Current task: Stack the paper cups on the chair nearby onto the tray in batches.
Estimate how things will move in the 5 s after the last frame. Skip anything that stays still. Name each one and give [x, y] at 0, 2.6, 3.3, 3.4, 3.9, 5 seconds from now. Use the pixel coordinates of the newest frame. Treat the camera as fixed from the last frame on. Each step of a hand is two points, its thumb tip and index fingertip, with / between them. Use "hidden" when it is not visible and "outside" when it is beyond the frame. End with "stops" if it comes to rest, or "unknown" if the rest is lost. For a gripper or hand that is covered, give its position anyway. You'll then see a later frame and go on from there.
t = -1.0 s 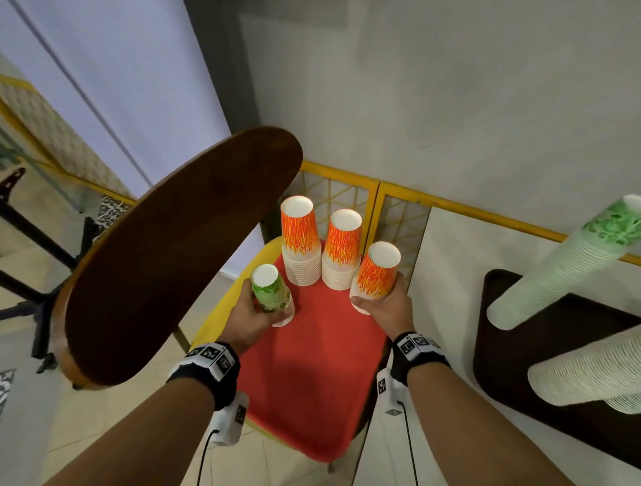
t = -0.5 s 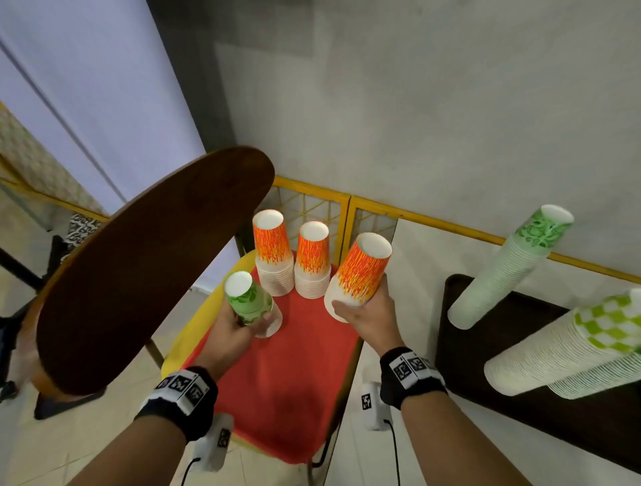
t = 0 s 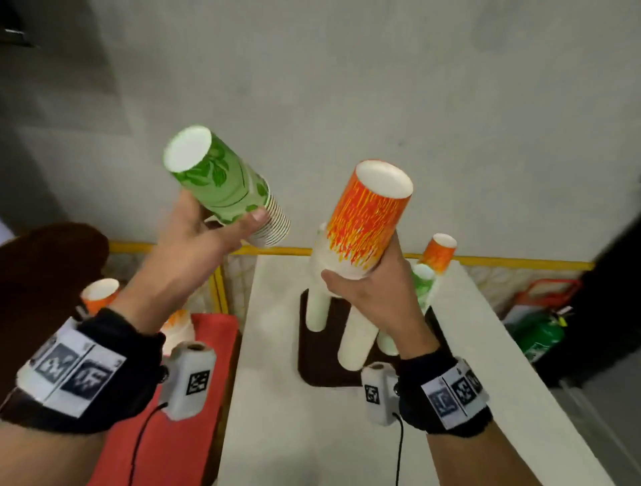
short stack of orange flame cups: [176, 327] [176, 327] [176, 327] [176, 327] [175, 322] [533, 142]
short stack of orange flame cups: [102, 298] [102, 298] [102, 298] [97, 311] [103, 326] [401, 121]
left hand: [267, 213]/[246, 187] outside [122, 350]/[85, 336] [132, 344]/[95, 325] [148, 363]/[132, 331] [406, 200]/[400, 151]
right hand: [325, 279]/[360, 234] [335, 440]/[340, 427] [174, 360]/[199, 320] [160, 356]/[190, 314] [154, 353]/[174, 318] [469, 197]/[513, 157]

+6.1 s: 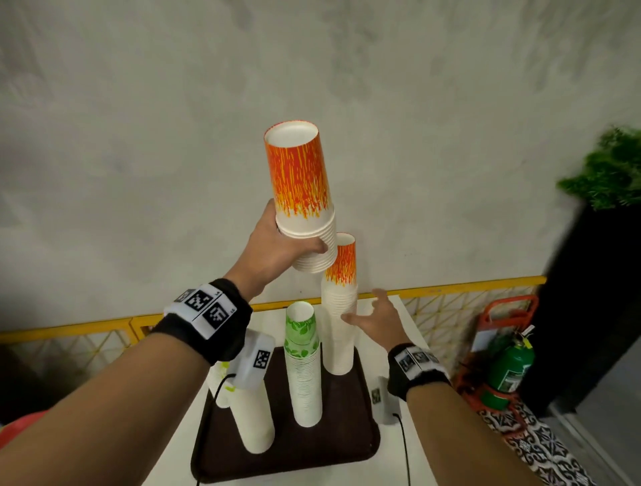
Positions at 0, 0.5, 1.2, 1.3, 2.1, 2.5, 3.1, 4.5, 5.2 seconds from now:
slim stack of green floral cups: [219, 384] [219, 384] [219, 384] [219, 384] [219, 384] [214, 344] [219, 327] [213, 323] [213, 323]
stack of green checkered cups: [251, 409] [251, 409] [251, 409] [251, 409] [251, 409] [254, 379] [251, 332] [242, 324] [242, 324]
tall stack of green leaf cups: [303, 365] [303, 365] [303, 365] [303, 365] [303, 365] [303, 365] [303, 365] [307, 354] [282, 325]
tall stack of orange flame cups: [339, 321] [339, 321] [339, 321] [339, 321] [339, 321] [339, 321] [339, 321] [339, 321] [324, 276]

